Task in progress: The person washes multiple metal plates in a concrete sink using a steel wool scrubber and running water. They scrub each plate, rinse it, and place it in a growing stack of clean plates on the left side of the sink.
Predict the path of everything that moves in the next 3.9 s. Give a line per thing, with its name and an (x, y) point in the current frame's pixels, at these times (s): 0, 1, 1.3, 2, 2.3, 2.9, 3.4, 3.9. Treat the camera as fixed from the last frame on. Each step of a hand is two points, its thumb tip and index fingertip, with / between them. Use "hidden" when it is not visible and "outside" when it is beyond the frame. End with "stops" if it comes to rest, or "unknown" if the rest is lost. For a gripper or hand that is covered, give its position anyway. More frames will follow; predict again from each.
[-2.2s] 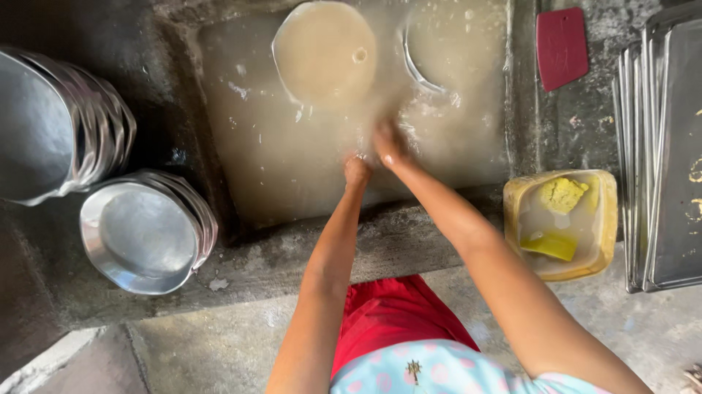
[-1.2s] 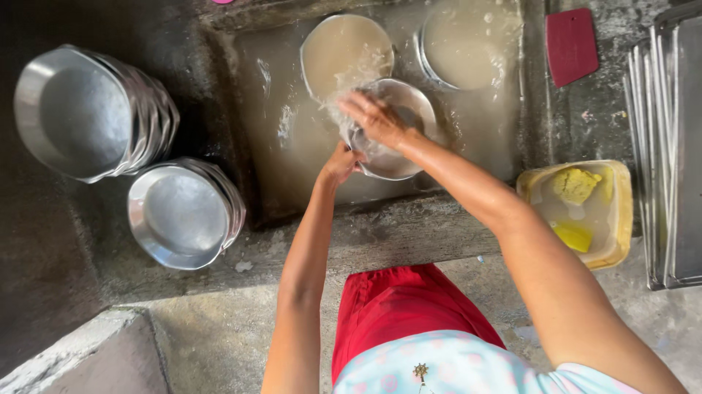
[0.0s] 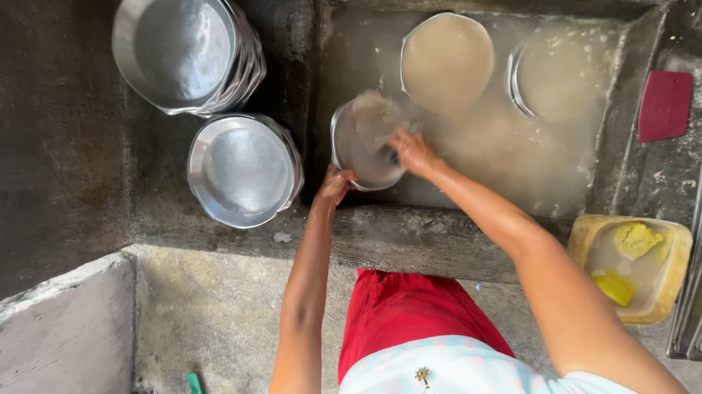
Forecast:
steel wool scrubber: (393, 148) (394, 130) (385, 117) (353, 74) (321, 156) (423, 135) (441, 136) (457, 137)
round metal plate: (371, 142) (367, 124) (375, 139) (339, 114) (251, 159) (253, 170) stops
left hand: (354, 177)/(347, 159) (361, 164)/(354, 139) (365, 167)/(360, 148) (321, 159)/(313, 133) (221, 194)/(196, 189) (362, 155)/(355, 140) (441, 159)/(437, 160) (440, 159)/(432, 150)
right hand: (391, 149)/(386, 143) (394, 132)/(394, 114) (384, 106)/(386, 85) (352, 98)/(354, 80) (314, 149)/(301, 130) (427, 130)/(433, 112) (493, 151)/(505, 136) (461, 139)/(468, 126)

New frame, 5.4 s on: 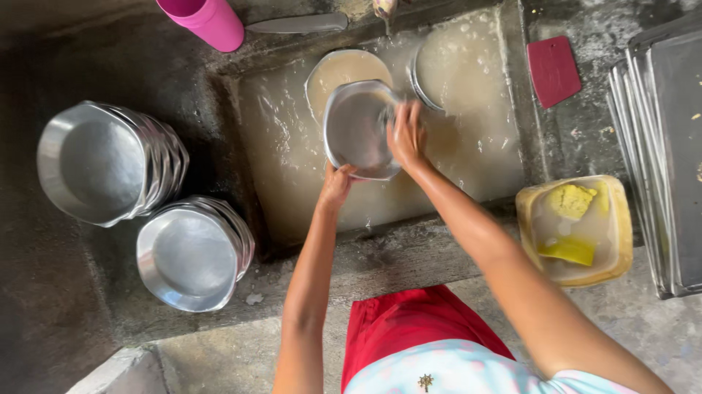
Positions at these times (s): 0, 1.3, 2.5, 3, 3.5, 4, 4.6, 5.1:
steel wool scrubber: (391, 118) (396, 142) (278, 215) (223, 234) (162, 247) (244, 252) (411, 117) (420, 146)
round metal plate: (364, 129) (368, 142) (186, 200) (181, 263) (191, 266) (171, 263) stops
left hand: (352, 169)/(344, 150) (354, 174)/(347, 155) (224, 243)/(188, 238) (186, 297)/(166, 300) (191, 298)/(171, 305) (175, 293)/(150, 308) (377, 161)/(369, 152) (391, 168)/(383, 156)
right hand: (390, 120)/(400, 104) (392, 144)/(391, 131) (267, 207)/(265, 188) (209, 229)/(202, 215) (169, 257)/(169, 250) (232, 246)/(222, 240) (406, 126)/(418, 104) (414, 141)/(432, 126)

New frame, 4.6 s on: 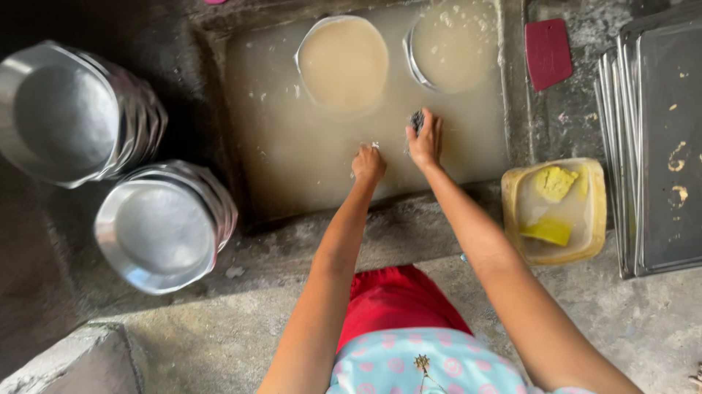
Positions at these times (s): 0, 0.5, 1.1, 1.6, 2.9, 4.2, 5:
steel wool scrubber: (417, 121) (421, 152) (366, 127) (320, 145) (295, 173) (330, 130) (310, 92)
round metal plate: hidden hidden (388, 154) (348, 147) (308, 157) (299, 159) (291, 139)
left hand: (378, 161)/(371, 151) (390, 170)/(383, 158) (357, 174)/(350, 147) (324, 178)/(322, 161) (274, 164)/(280, 151) (280, 160)/(271, 143) (272, 146)/(260, 126)
right hand: (410, 130)/(425, 110) (416, 146)/(435, 134) (370, 134)/(371, 116) (324, 152)/(320, 139) (299, 170)/(297, 154) (331, 138)/(326, 122) (313, 104)/(304, 86)

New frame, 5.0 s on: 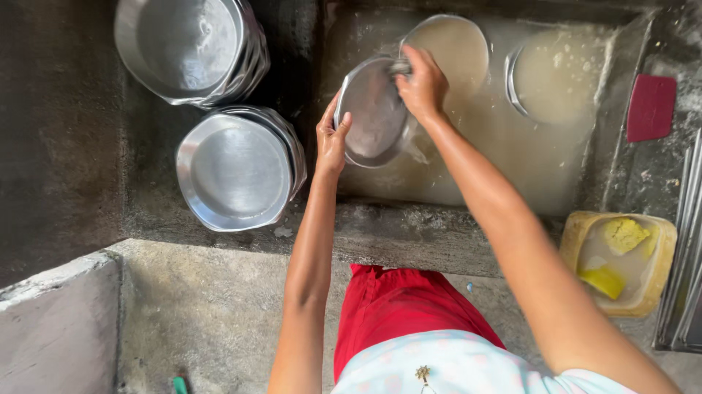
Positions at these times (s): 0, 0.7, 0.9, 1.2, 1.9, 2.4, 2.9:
steel wool scrubber: (400, 69) (355, 91) (319, 119) (282, 149) (471, 155) (479, 177) (487, 196)
round metal plate: (375, 112) (304, 105) (244, 149) (220, 177) (247, 150) stops
left hand: (354, 114)/(345, 91) (265, 131)/(260, 114) (197, 180)/(191, 166) (171, 203)/(163, 192) (440, 151)/(424, 140) (450, 167)/(444, 167) (429, 175)/(419, 165)
right hand: (399, 82)/(397, 62) (358, 109)/(347, 108) (311, 114)/(306, 95) (273, 142)/(268, 128) (470, 139)/(472, 135) (492, 169)/(503, 165) (487, 177)/(480, 180)

